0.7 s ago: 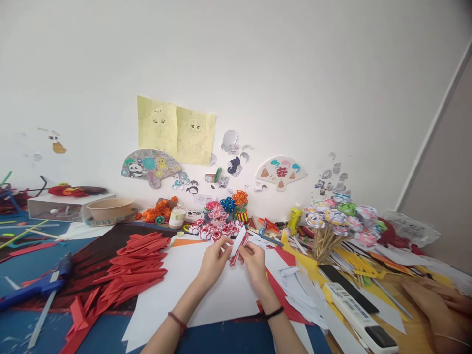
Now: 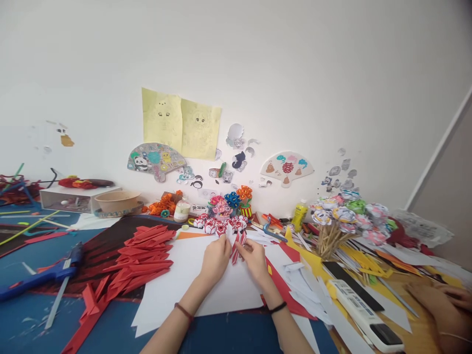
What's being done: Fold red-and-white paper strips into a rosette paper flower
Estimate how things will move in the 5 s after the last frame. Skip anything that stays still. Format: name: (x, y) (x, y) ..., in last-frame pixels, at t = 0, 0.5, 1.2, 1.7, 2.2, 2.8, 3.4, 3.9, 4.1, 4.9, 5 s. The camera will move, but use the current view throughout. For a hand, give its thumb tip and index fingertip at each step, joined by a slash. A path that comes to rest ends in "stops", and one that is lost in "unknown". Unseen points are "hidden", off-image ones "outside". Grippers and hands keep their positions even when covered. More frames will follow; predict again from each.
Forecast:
left hand: (228, 241)/(230, 248) (228, 239)/(231, 239) (232, 241)/(235, 246) (234, 239)/(232, 252) (234, 240)/(234, 245) (233, 243)/(235, 249) (237, 242)/(233, 249) (239, 242)/(234, 249) (239, 243)/(234, 250) (237, 247)/(230, 258) (236, 247)/(228, 257)

